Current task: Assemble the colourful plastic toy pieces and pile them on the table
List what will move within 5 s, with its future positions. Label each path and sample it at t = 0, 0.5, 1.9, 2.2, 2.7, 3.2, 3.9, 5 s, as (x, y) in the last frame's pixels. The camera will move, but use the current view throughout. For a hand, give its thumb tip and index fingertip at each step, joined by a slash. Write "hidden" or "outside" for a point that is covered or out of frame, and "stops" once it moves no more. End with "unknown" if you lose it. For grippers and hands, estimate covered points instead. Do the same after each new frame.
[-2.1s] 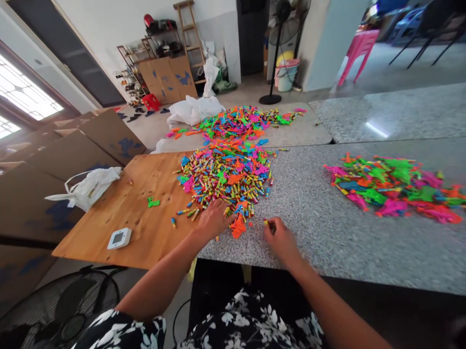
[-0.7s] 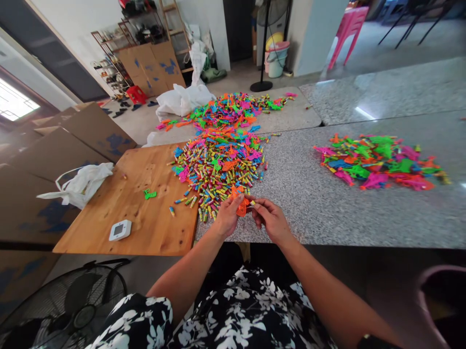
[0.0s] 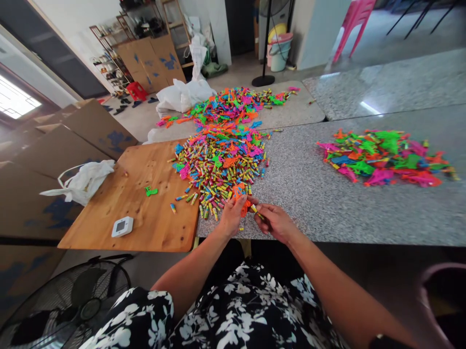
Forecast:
orange and blue plastic toy: hidden hidden (249, 204) (250, 205) (251, 206) (263, 202) hidden hidden
striped toy rocket: hidden hidden (257, 194) (261, 195) (265, 198) (275, 195) hidden hidden
orange toy gun: hidden hidden hidden hidden hidden hidden (223, 160) (232, 182)
left hand: (247, 195)/(252, 199) (239, 207)/(239, 195) (251, 199)/(250, 204) (252, 200)/(250, 205) (253, 200)/(249, 205) (259, 195)/(256, 200) (230, 165)/(224, 166) (237, 173)/(231, 169)
right hand: (253, 208)/(249, 211) (295, 163)/(285, 167) (257, 194)/(253, 194) (256, 196)/(254, 193) (258, 201)/(255, 196) (275, 198)/(270, 195) (260, 176)/(262, 174) (249, 190)/(247, 189)

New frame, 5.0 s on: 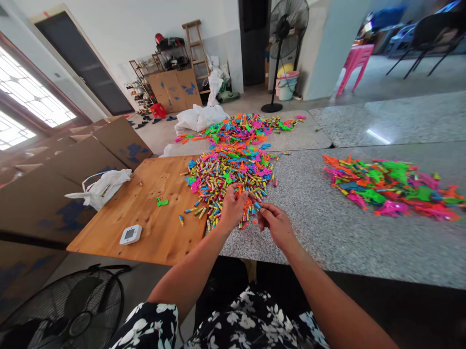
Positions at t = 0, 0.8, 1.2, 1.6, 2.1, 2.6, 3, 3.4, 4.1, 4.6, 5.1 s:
orange toy gun: (243, 199) (244, 199) (255, 202) (259, 204) (258, 205) (258, 207) (261, 212) (259, 211) (260, 209) (263, 212) (266, 209)
blue-tipped toy rocket: (258, 207) (258, 211) (267, 215) (271, 216) (271, 214) (270, 217) (276, 216) (274, 215) (275, 218) (278, 218) (282, 215)
left hand: (249, 191)/(243, 186) (249, 192)/(244, 189) (259, 197)/(254, 190) (265, 197)/(258, 190) (263, 197)/(257, 191) (263, 200)/(256, 192) (270, 209)/(263, 200) (270, 208)/(261, 194) (271, 211)/(262, 197) (272, 210)/(264, 200) (272, 208)/(263, 190)
right hand: (260, 208)/(257, 207) (258, 214)/(255, 212) (267, 217)/(264, 216) (271, 218)/(267, 218) (272, 216)/(269, 217) (270, 220)/(265, 219) (276, 218)/(270, 215) (275, 217)/(273, 216) (275, 219)/(271, 218) (278, 219)/(273, 217) (285, 219)/(278, 215)

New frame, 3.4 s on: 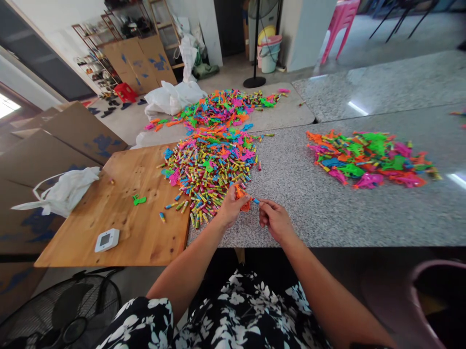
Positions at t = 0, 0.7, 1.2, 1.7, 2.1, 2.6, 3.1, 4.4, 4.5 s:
left hand: (252, 196)/(244, 180) (254, 198)/(245, 183) (255, 197)/(247, 187) (253, 197)/(244, 177) (255, 197)/(243, 175) (257, 199)/(246, 180) (256, 199)/(248, 187) (246, 200)/(243, 194) (249, 200)/(242, 196)
right hand: (258, 204)/(256, 203) (258, 206)/(255, 204) (261, 206)/(256, 203) (267, 207)/(260, 202) (265, 206)/(260, 203) (264, 209)/(258, 205) (264, 209)/(257, 206) (256, 211)/(250, 208) (260, 209)/(253, 205)

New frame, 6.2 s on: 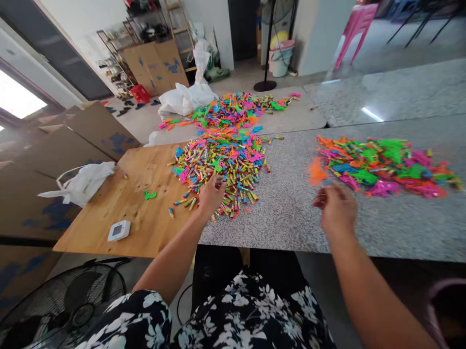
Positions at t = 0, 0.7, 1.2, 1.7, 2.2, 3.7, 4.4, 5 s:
green toy gun: (218, 167) (212, 164) (240, 200) (238, 202) (241, 199) (360, 167) stops
striped toy rocket: hidden (248, 196) (245, 194) (247, 203) (251, 202) (350, 157) stops
pink toy gun: hidden hidden hidden hidden hidden hidden (245, 175) (237, 187)
striped toy rocket: hidden hidden hidden hidden hidden hidden (271, 172) (256, 191)
left hand: (226, 183)/(224, 179) (219, 166)/(214, 167) (241, 188)/(246, 192) (243, 191)/(239, 193) (246, 189)/(241, 191) (259, 157)/(257, 147) (244, 179)/(239, 180) (244, 188)/(244, 189)
right hand: (327, 185)/(325, 185) (251, 198)/(252, 201) (246, 195)/(251, 195) (252, 200)/(250, 198) (255, 200)/(252, 197) (301, 165)/(299, 165) (269, 174)/(270, 179) (258, 189)/(257, 188)

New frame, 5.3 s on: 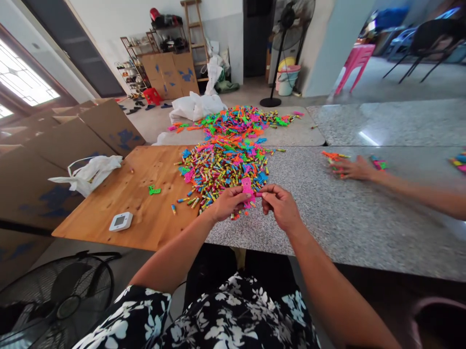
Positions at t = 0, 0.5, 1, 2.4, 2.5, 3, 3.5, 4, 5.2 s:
pink toy gun: (248, 191) (254, 196) (293, 193) (407, 175) (407, 175) hidden hidden hidden hidden
striped toy rocket: (260, 194) (265, 196) (307, 195) (422, 179) (422, 179) hidden hidden hidden hidden
orange and blue plastic toy: hidden hidden hidden (223, 186) (222, 191) (217, 195) (233, 192) (237, 194) (371, 185)
striped toy rocket: hidden hidden hidden hidden hidden (274, 176) (245, 199) (252, 202) (378, 178)
left hand: (253, 195)/(250, 199) (257, 203)/(247, 209) (257, 184)/(256, 183) (217, 182)/(220, 184) (219, 185)/(222, 188) (223, 189)/(220, 189) (240, 190)/(235, 182) (245, 193)/(239, 182) (254, 173)/(247, 165)
right hand: (262, 194)/(261, 193) (264, 194)/(265, 196) (306, 192)/(305, 194) (267, 178)/(265, 181) (262, 173)/(262, 176) (275, 178)/(277, 178) (249, 202)/(247, 200) (256, 201)/(254, 208) (255, 192)/(255, 193)

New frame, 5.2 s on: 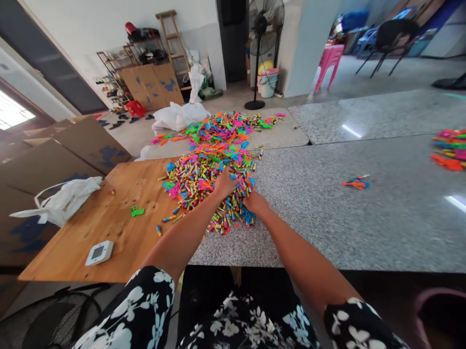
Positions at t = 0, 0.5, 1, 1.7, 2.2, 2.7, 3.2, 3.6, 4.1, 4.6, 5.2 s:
pink and blue plastic toy: (234, 178) (224, 195) (228, 195) (234, 196) (387, 208) stops
striped toy rocket: hidden (242, 203) (239, 208) (240, 212) (397, 194) stops
blue toy gun: (252, 215) (252, 215) (252, 215) (252, 215) (252, 215) (233, 203) (230, 209) (235, 212) (238, 211) (239, 213) (324, 180)
yellow striped toy rocket: hidden hidden hidden hidden hidden (249, 217) (250, 210) (252, 211) (253, 211) (254, 211) (324, 192)
left hand: (242, 181)/(234, 173) (229, 192)/(221, 192) (235, 193)/(230, 193) (239, 196)/(238, 199) (250, 197)/(247, 198) (232, 203)/(229, 207) (235, 212)/(232, 210) (240, 211)/(238, 211) (242, 213)/(237, 215) (244, 215)/(239, 218) (220, 186)/(218, 183)
right hand: (245, 201)/(246, 202) (241, 201)/(242, 205) (241, 205)/(241, 204) (241, 211)/(239, 210) (283, 196)/(281, 195) (250, 218)/(252, 219) (244, 211)/(247, 209) (246, 211)/(246, 211) (247, 212)/(249, 214) (248, 212)/(251, 216) (302, 191)/(300, 193)

